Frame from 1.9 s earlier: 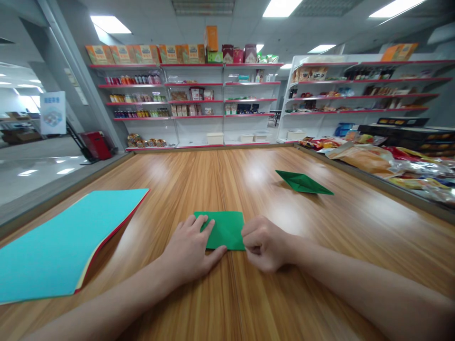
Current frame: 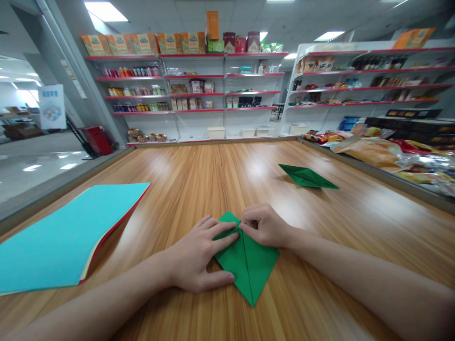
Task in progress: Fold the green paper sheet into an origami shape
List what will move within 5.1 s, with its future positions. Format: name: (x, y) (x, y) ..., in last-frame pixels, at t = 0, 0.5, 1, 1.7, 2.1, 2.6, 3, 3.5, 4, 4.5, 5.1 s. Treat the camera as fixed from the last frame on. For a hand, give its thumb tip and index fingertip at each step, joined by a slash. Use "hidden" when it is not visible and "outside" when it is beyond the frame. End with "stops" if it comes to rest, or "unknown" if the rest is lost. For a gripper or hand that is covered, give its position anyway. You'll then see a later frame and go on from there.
green paper sheet: (246, 256) (245, 257) (243, 257) (243, 256) (245, 256) (245, 257) (247, 256) (248, 257) (241, 249) stops
left hand: (234, 284)/(245, 237) (233, 285)/(242, 238) (231, 284)/(241, 239) (232, 285)/(240, 239) (233, 284)/(241, 239) (234, 285)/(244, 236) (237, 284)/(246, 237) (237, 285)/(247, 237) (235, 271)/(244, 231) stops
right hand: (244, 225)/(258, 230) (242, 222)/(253, 227) (241, 221)/(247, 226) (241, 216)/(250, 221) (241, 222)/(250, 225) (244, 237)/(255, 236) (247, 245)/(260, 241) (249, 247)/(262, 245) (244, 242)/(258, 241) (248, 252)/(263, 250) (248, 265)/(262, 255)

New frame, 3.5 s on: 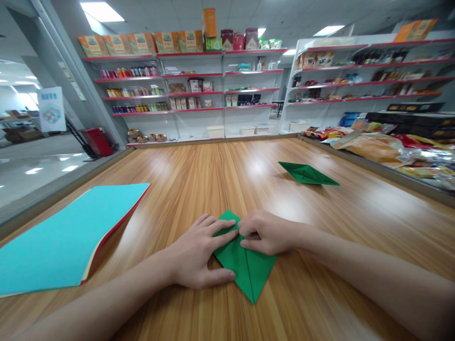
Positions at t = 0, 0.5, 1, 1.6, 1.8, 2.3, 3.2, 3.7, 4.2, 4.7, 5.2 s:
green paper sheet: (246, 255) (239, 247) (237, 245) (236, 246) (236, 246) (236, 245) (236, 246) (237, 246) (236, 245) (243, 259) (248, 265)
left hand: (234, 283)/(244, 235) (233, 269)/(241, 228) (232, 269)/(240, 227) (233, 269)/(240, 227) (232, 269)/(240, 227) (233, 268)/(240, 227) (234, 270)/(243, 227) (234, 270)/(243, 228) (233, 270)/(244, 228) (234, 285)/(256, 240) unknown
right hand: (247, 244)/(260, 242) (242, 240)/(256, 238) (246, 250)/(261, 247) (246, 262)/(260, 252) (247, 264)/(261, 255) (248, 267)/(262, 259) (250, 285)/(260, 271) (251, 292)/(261, 274) (249, 287)/(257, 274) (251, 291)/(263, 282) (252, 266)/(264, 260)

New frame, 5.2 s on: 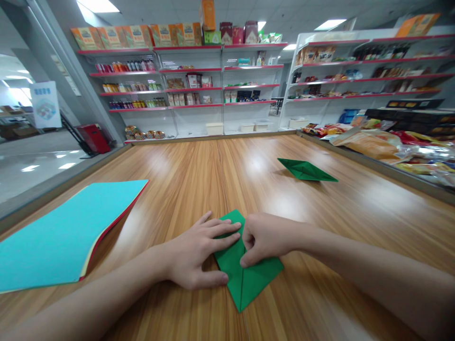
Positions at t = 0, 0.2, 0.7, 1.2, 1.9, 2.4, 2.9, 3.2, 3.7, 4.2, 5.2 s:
green paper sheet: (242, 263) (244, 262) (243, 262) (244, 263) (244, 267) (241, 247) (240, 247) (240, 246) (234, 244) stops
right hand: (246, 265)/(259, 258) (245, 257)/(259, 251) (245, 243)/(258, 239) (247, 233)/(259, 231) (250, 212)/(261, 216) (239, 225)/(259, 221) (237, 245)/(258, 228) (239, 246)/(251, 219) (243, 283)/(256, 257) (246, 286)/(257, 257) (246, 288)/(256, 257)

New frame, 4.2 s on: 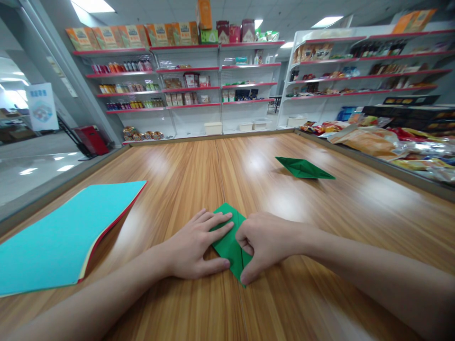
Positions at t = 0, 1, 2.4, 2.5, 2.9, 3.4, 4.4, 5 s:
green paper sheet: (233, 243) (233, 244) (233, 244) (233, 244) (236, 246) (244, 265) (241, 241) (218, 221)
right hand: (245, 285)/(256, 256) (245, 288)/(255, 255) (243, 288)/(254, 256) (244, 286)/(254, 256) (245, 277)/(255, 255) (245, 273)/(258, 251) (252, 199)/(257, 204) (242, 201)/(247, 204)

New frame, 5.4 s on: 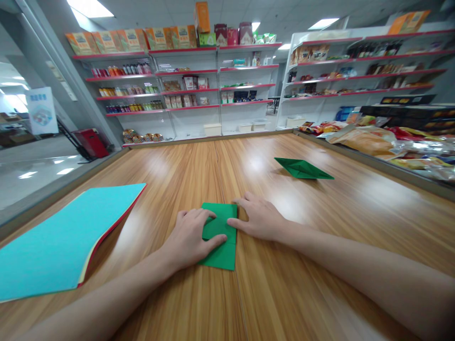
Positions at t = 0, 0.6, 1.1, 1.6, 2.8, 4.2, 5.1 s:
green paper sheet: (220, 234) (218, 209) (217, 205) (212, 195) (225, 236) (214, 236) (188, 256)
left hand: (225, 236)/(217, 220) (208, 209)/(206, 200) (209, 211)/(213, 217) (207, 205)/(209, 205) (217, 217)/(221, 226) (199, 206)/(203, 212) (181, 201)/(181, 221)
right hand: (228, 220)/(235, 206) (233, 198)/(230, 202) (229, 204)/(235, 221) (230, 204)/(231, 217) (229, 218)/(225, 226) (213, 221)/(215, 230) (207, 244)/(180, 215)

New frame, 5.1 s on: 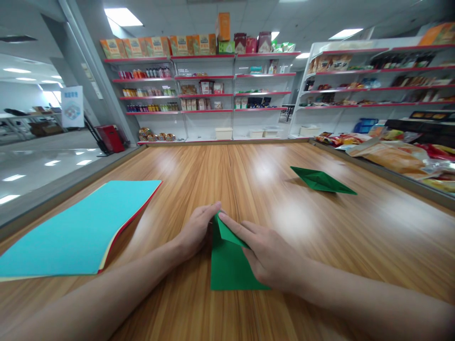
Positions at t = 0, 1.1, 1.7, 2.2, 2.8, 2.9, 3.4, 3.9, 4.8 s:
green paper sheet: (230, 256) (232, 251) (226, 254) (228, 239) (230, 235) (232, 239) (241, 248) (250, 247) (249, 250)
left hand: (222, 202)/(219, 220) (220, 200)/(230, 208) (210, 199)/(224, 207) (228, 228)/(228, 219) (222, 210)/(220, 229) (225, 211)/(225, 229) (234, 218)/(232, 238) (239, 218)/(238, 239) (241, 225)/(230, 245)
right hand: (245, 247)/(222, 214) (250, 251)/(218, 222) (243, 248)/(213, 222) (245, 239)/(219, 214) (236, 231)/(233, 200) (236, 233)/(229, 204) (242, 226)/(233, 209) (251, 217)/(248, 220) (249, 225)/(243, 218)

